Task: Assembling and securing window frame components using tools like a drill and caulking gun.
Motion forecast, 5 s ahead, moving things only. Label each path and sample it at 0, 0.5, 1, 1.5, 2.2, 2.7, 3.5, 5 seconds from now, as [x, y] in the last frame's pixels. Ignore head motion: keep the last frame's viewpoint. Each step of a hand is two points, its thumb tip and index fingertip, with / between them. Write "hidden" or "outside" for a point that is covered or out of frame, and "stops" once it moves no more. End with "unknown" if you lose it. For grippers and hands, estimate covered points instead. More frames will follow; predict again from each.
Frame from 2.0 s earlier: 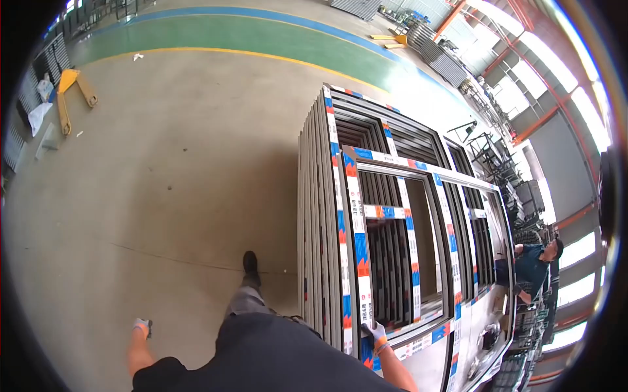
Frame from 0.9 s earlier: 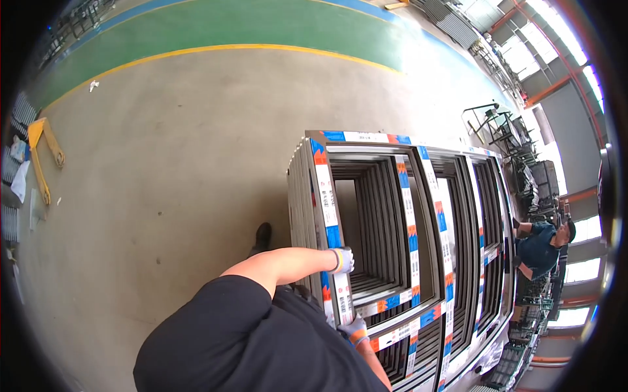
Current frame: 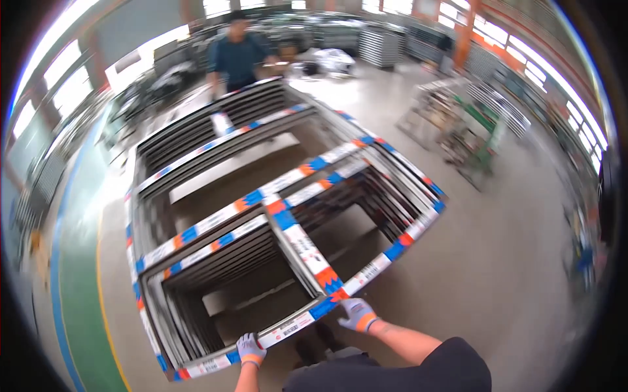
taped window frame with several crossbars: [267, 198] [303, 170] [303, 170] [303, 170] hidden hidden hidden hidden
left hand: [262, 344]/[257, 336] [304, 330]/[297, 310] [385, 292]/[384, 284] [398, 280]/[394, 280] [485, 229]/[483, 232] [496, 211]/[494, 213] [515, 190]/[514, 192] [526, 148]/[524, 149]
right hand: [340, 320]/[340, 302] outside [441, 367]/[438, 371] [483, 329]/[478, 329] [509, 301]/[506, 306] [531, 262]/[530, 264] [548, 207]/[547, 207] [548, 172]/[547, 172]

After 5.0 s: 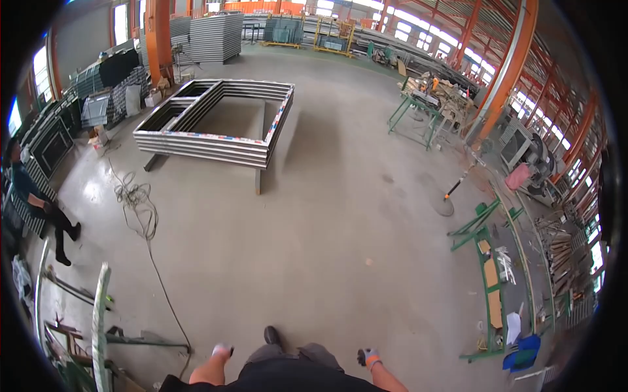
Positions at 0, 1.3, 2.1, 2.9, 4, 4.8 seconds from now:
taped window frame with one large and two small openings: [218, 110] [218, 110] [232, 110] [225, 107] [217, 113] [211, 112]
left hand: [231, 345]/[228, 346] [250, 135]/[250, 137] [278, 154]/[279, 157] [273, 136]/[265, 139] [287, 143]/[287, 147] [321, 140]/[322, 142]
right hand: [358, 349]/[356, 351] [306, 148]/[308, 151] [273, 129]/[271, 130] [278, 124]/[274, 125] [272, 114]/[264, 115] [259, 107]/[253, 109]

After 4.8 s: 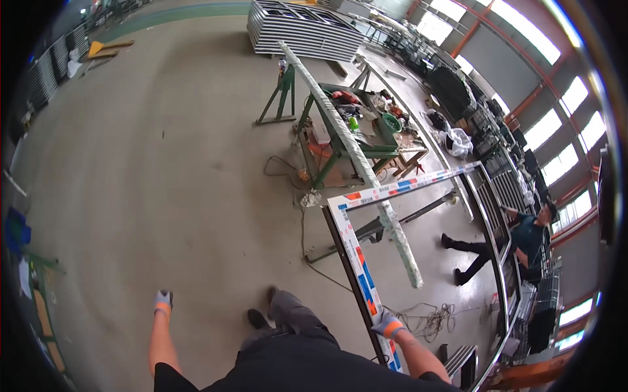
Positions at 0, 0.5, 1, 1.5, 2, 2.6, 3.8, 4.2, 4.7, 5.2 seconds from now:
taped window frame with one large and two small openings: [437, 274] [434, 266] [435, 258] [440, 251] [444, 257] [424, 249] stops
left hand: [170, 291]/[168, 292] [213, 336]/[216, 339] [210, 330]/[213, 330] [252, 335]/[249, 334] [224, 311]/[222, 309] [306, 288]/[304, 287] [433, 384]/[438, 380] [446, 370]/[447, 369] [457, 354]/[458, 351] [474, 324]/[474, 322]
right hand: [371, 328]/[381, 317] [371, 316]/[379, 307] [379, 314]/[385, 301] [370, 299]/[372, 288] [363, 296]/[366, 289] outside outside outside outside outside

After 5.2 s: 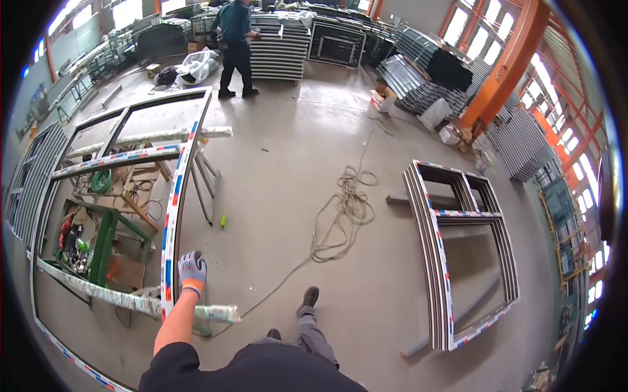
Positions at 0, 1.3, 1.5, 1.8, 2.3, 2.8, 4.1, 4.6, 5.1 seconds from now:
caulking gun with red handle: hidden [163, 151] [163, 151] [163, 151] [163, 151] [163, 151] [172, 111] [183, 78] [170, 61]
left hand: [201, 262]/[199, 256] [181, 148]/[175, 146] [176, 145]/[171, 143] [176, 147]/[172, 146] [153, 149]/[151, 151] [152, 150]/[150, 150] [152, 152]/[150, 153] [159, 154]/[155, 156] [152, 157]/[146, 156]
right hand: [357, 379]/[362, 377] [302, 158]/[303, 158] [274, 132]/[275, 133] [211, 105]/[208, 100] [200, 118]/[200, 117] [182, 149]/[185, 147] [184, 118]/[186, 118] [203, 80]/[200, 83] [185, 67]/[182, 72]

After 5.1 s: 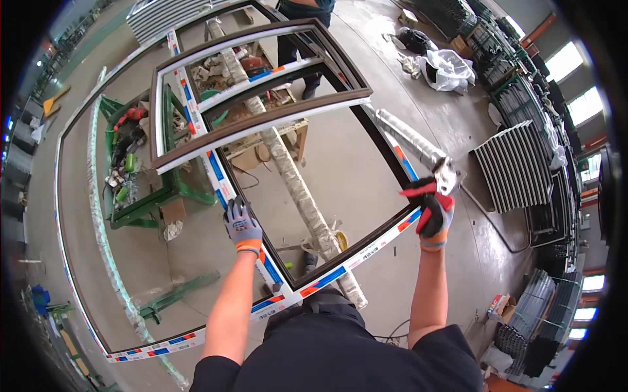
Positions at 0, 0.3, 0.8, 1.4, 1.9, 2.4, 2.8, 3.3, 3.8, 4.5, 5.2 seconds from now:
caulking gun with red handle: [430, 162] [430, 125] [429, 115] [425, 106] [421, 106] [415, 107] [401, 108] [384, 112] [357, 118] [301, 136] [206, 169]
left hand: [250, 218]/[245, 204] [250, 219]/[248, 207] [250, 219]/[249, 208] [252, 219]/[250, 209] [252, 219]/[249, 208] [253, 219]/[251, 209] [253, 218]/[252, 207] [253, 219]/[252, 209] [254, 217]/[251, 207] [256, 216]/[255, 207] [267, 214]/[267, 206]
right hand: [431, 200]/[418, 195] [434, 154]/[427, 146] [432, 143]/[427, 133] [433, 125]/[427, 124] [428, 125]/[421, 127] [422, 128]/[416, 128] [410, 129]/[402, 133] [394, 136]/[387, 140] [370, 144]/[363, 149] [322, 164]/[324, 157] [238, 189]/[238, 194]

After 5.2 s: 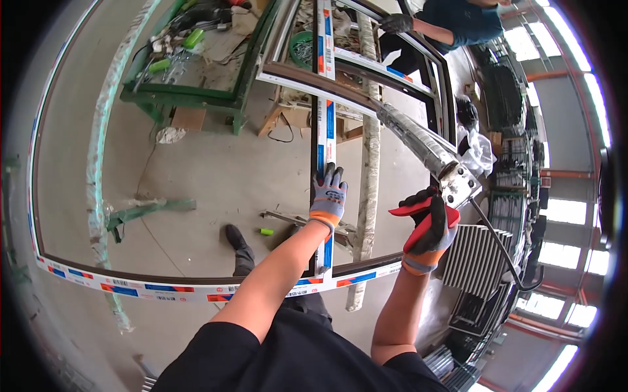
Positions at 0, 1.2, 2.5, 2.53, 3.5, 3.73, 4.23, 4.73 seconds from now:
caulking gun with red handle: [444, 169] [374, 132] [444, 237] [448, 241] [369, 178] [352, 161] [338, 151] [339, 146]
left hand: [339, 194]/[341, 186] [354, 191]/[354, 183] [326, 191]/[328, 181] [325, 191]/[327, 181] [320, 164]/[327, 161] stops
right hand: [442, 199]/[422, 195] [371, 175]/[358, 169] [443, 272]/[437, 250] [447, 274]/[442, 252] [367, 187]/[366, 189] [350, 168]/[349, 171] [337, 157]/[337, 158] [339, 160]/[338, 159]

